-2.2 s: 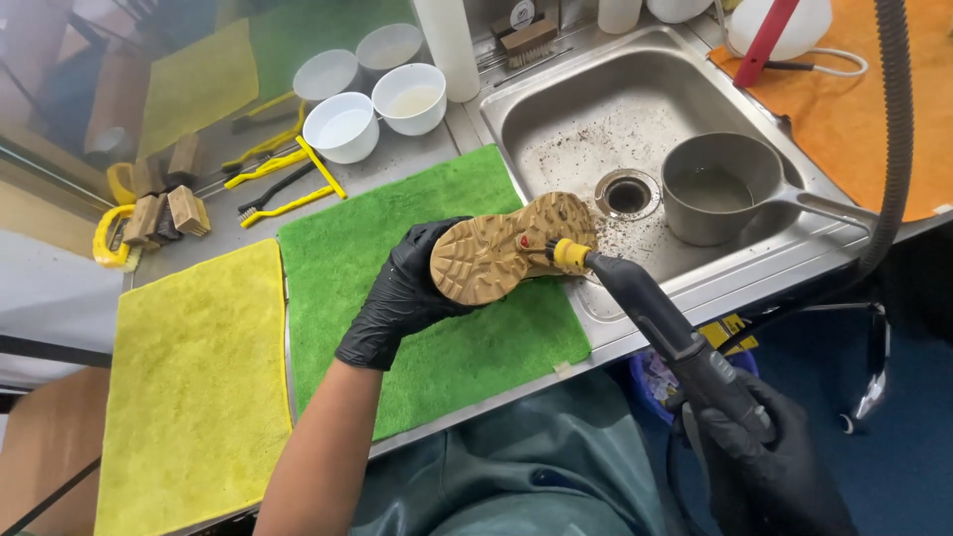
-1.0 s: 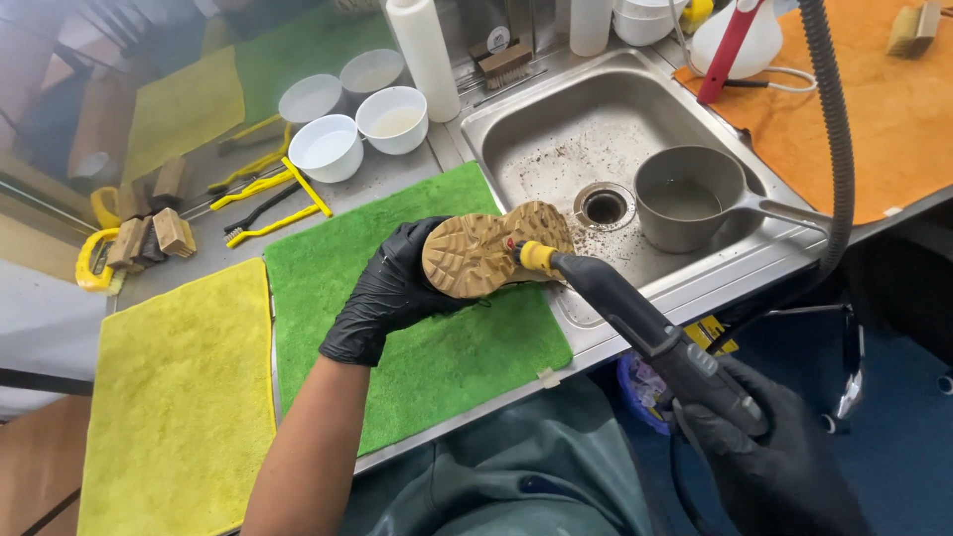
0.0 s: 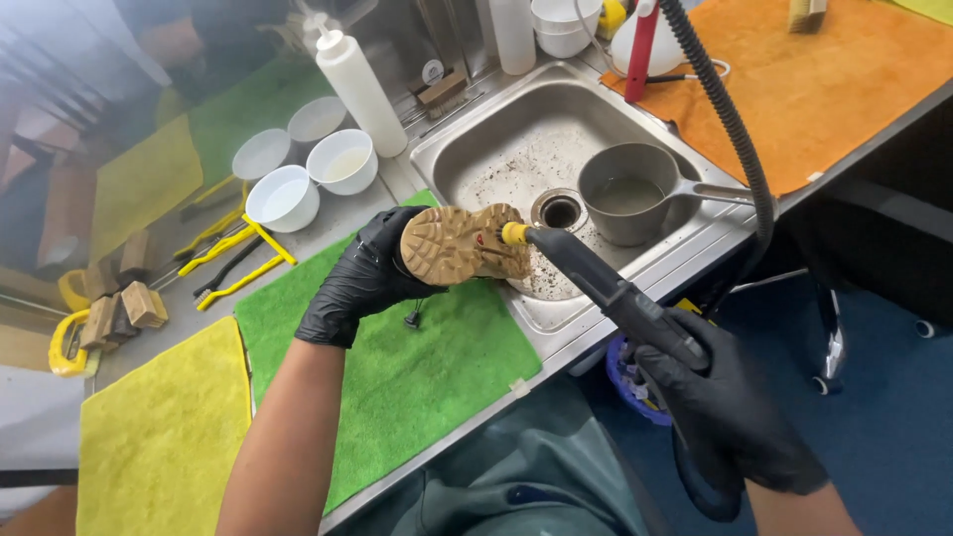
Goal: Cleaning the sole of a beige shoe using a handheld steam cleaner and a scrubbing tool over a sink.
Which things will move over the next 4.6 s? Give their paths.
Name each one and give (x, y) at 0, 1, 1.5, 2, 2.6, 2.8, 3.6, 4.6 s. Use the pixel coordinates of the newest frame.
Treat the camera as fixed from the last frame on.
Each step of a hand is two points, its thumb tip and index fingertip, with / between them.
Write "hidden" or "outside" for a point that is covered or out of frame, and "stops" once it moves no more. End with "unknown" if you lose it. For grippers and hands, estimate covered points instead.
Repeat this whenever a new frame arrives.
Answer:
beige shoe: (465, 244) (457, 266) (453, 261) (449, 255) (445, 271) (442, 263) (449, 259) (467, 276)
black steam cleaner wand with yellow brush tip: (625, 305) (596, 311) (586, 322) (572, 347) (546, 310) (588, 292) (588, 308) (613, 322)
left hand: (443, 284)/(434, 215) (436, 315)/(423, 241) (431, 312)/(415, 242) (439, 298)/(414, 238) (431, 304)/(406, 246) (425, 314)/(394, 256) (435, 306)/(411, 243) (462, 338)/(432, 271)
right hand: (642, 351)/(646, 319) (585, 337)/(591, 320) (590, 355)/(595, 331) (585, 397)/(580, 355) (556, 351)/(560, 323) (586, 340)/(598, 305) (589, 337)/(596, 325) (612, 346)/(617, 334)

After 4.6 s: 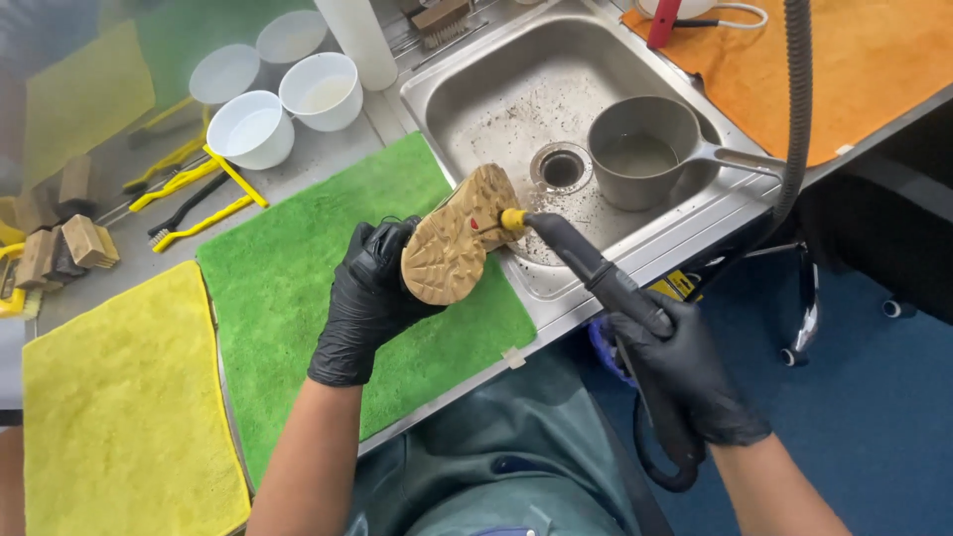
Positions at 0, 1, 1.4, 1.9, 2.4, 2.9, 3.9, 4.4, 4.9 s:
beige shoe: (462, 234) (461, 233) (463, 236) (463, 238) (467, 245) (466, 249) stops
black steam cleaner wand with yellow brush tip: (616, 292) (649, 289) (629, 309) (621, 300) (618, 301) (624, 303) (614, 319) (618, 311) (620, 300)
left hand: (454, 302)/(422, 226) (453, 302)/(421, 237) (459, 296)/(425, 236) (456, 308)/(423, 242) (466, 315)/(432, 262) (466, 318)/(433, 264) (468, 317)/(437, 274) stops
right hand: (614, 318)/(618, 304) (643, 329)/(656, 298) (634, 341)/(625, 317) (606, 330)/(620, 309) (612, 326)/(620, 316) (606, 326)/(620, 308) (599, 355)/(607, 342) (597, 350)/(608, 340) (597, 332)/(607, 324)

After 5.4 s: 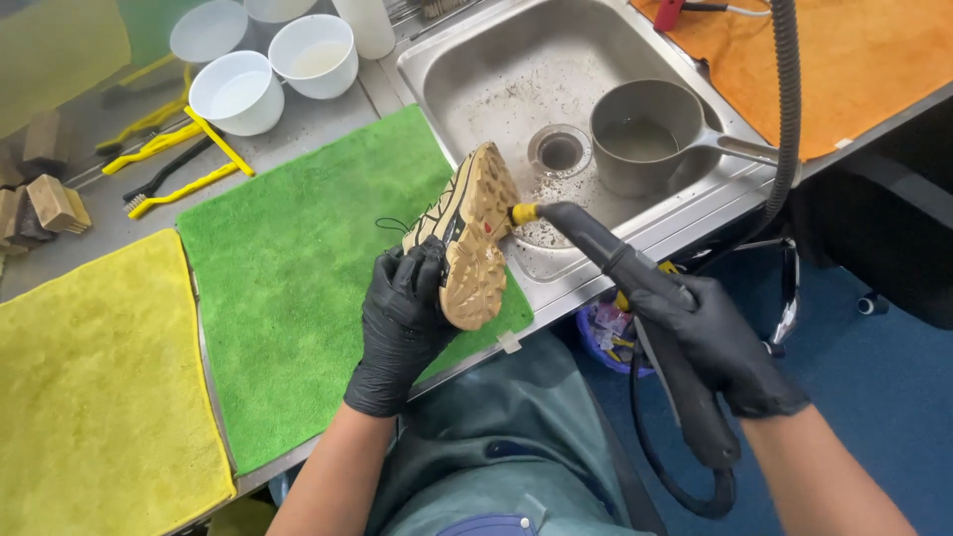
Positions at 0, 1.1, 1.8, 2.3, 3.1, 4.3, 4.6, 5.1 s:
black steam cleaner wand with yellow brush tip: (636, 277) (626, 295) (618, 312) (618, 307) (637, 270) (623, 269) (613, 284) (635, 303)
left hand: (466, 292)/(443, 255) (468, 309)/(436, 256) (468, 311)/(426, 253) (467, 313)/(426, 256) (465, 310)/(433, 265) (464, 311)/(432, 254) (463, 308)/(431, 253) (461, 297)/(431, 247)
right hand: (614, 300)/(626, 310) (614, 327)/(620, 306) (608, 332)/(616, 321) (602, 341)/(617, 325) (627, 293)/(633, 289) (614, 300)/(622, 297) (609, 323)/(618, 309) (635, 337)/(631, 327)

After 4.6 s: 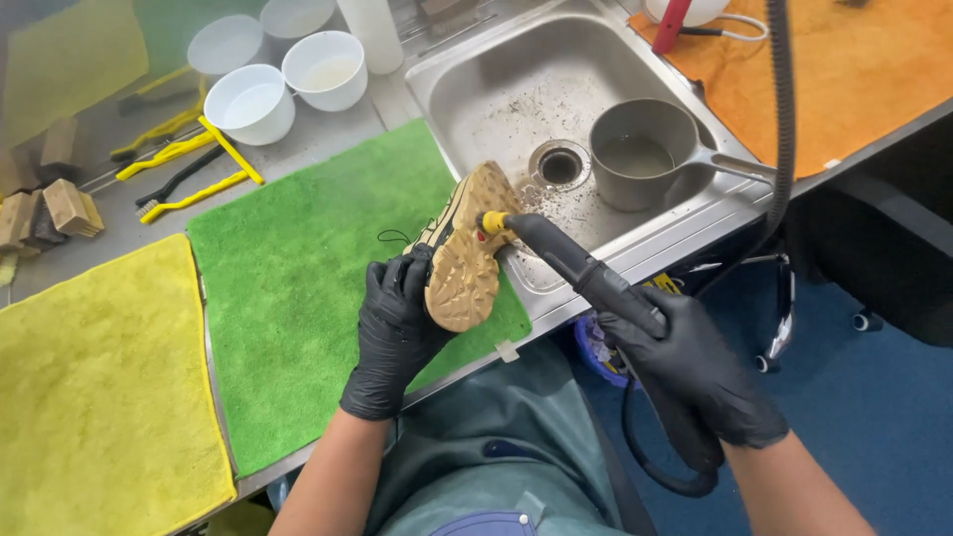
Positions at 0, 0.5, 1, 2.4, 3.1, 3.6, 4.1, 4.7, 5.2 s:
black steam cleaner wand with yellow brush tip: (606, 289) (628, 307) (637, 310) (632, 287) (614, 322) (628, 345) (611, 339) (683, 274) (655, 262)
left hand: (462, 313)/(432, 258) (460, 302)/(431, 253) (460, 306)/(424, 256) (453, 305)/(406, 237) (449, 301)/(398, 240) (453, 290)/(398, 233) (454, 299)/(398, 238) (422, 298)/(389, 203) (430, 285)/(402, 196)
right hand: (603, 326)/(612, 312) (627, 339)/(624, 331) (641, 337)/(637, 320) (622, 310)/(622, 293) (605, 355)/(610, 345) (640, 381)/(665, 345) (616, 386)/(628, 335) (694, 324)/(691, 291) (650, 280)/(637, 272)

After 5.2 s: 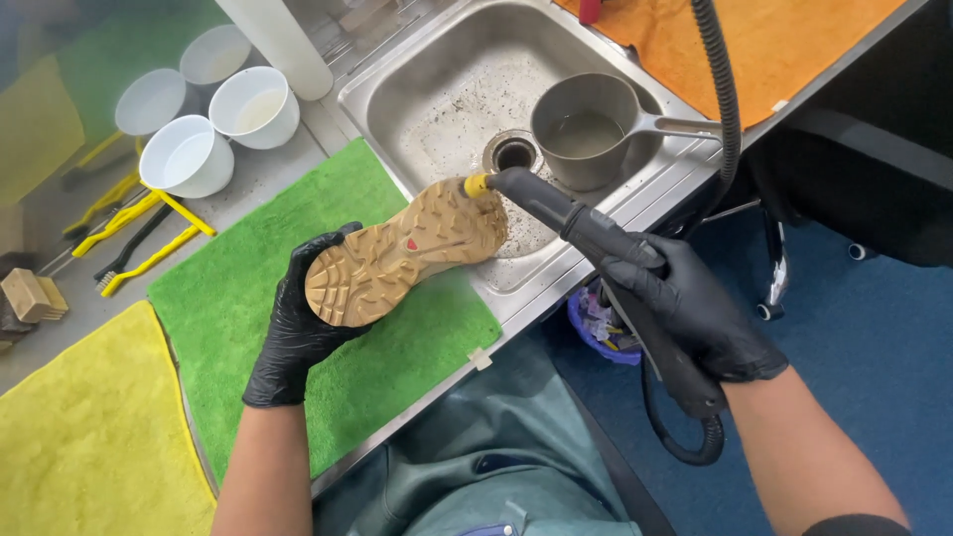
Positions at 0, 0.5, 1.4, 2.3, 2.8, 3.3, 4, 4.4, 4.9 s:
beige shoe: (405, 252) (409, 252) (413, 234) (404, 247) (404, 252) (405, 255) (404, 257) (404, 257) (413, 259)
black steam cleaner wand with yellow brush tip: (606, 244) (623, 241) (600, 269) (624, 273) (615, 269) (595, 305) (586, 298) (601, 265) (611, 231)
left hand: (385, 306)/(341, 221) (394, 307)/(361, 229) (404, 290)/(373, 216) (399, 308)/(353, 240) (398, 310)/(349, 243) (389, 323)/(336, 251) (387, 282)/(388, 256) (385, 290)/(382, 261) (404, 303)/(397, 271)
right hand: (603, 265)/(592, 257) (628, 257)/(614, 254) (612, 301)/(609, 298) (620, 296)/(617, 287) (613, 289)/(608, 277) (596, 330)/(600, 319) (580, 332)/(586, 319) (602, 291)/(598, 279) (607, 247)/(611, 252)

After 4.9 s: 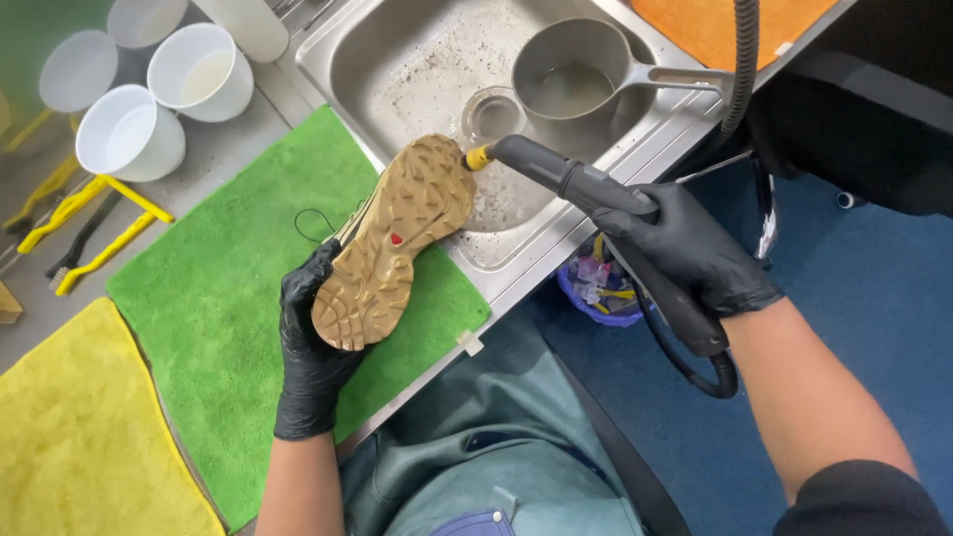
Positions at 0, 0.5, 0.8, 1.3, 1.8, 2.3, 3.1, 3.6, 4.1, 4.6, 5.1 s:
beige shoe: (390, 243) (393, 242) (395, 245) (394, 243) (377, 236) stops
black steam cleaner wand with yellow brush tip: (603, 199) (598, 166) (608, 176) (611, 172) (635, 172) (622, 190) (612, 206) (617, 228) (626, 212) (615, 218) (595, 252)
left hand: (384, 291)/(374, 256) (385, 292)/(371, 256) (388, 298)/(371, 261) (388, 308)/(365, 270) (334, 299)/(312, 255) (329, 300)/(303, 252) (337, 303)/(309, 251) (343, 302)/(311, 248) (349, 312)/(316, 254) (351, 314)/(317, 254) (358, 301)/(320, 238)
right hand: (600, 217)/(604, 221) (585, 185)/(588, 198) (594, 191)/(605, 196) (602, 183)/(610, 194) (639, 172)/(620, 197) (612, 190)/(601, 219) (611, 214)/(597, 229) (618, 228)/(611, 237) (622, 212)/(616, 218) (619, 217)/(611, 230) (598, 258)/(583, 252)

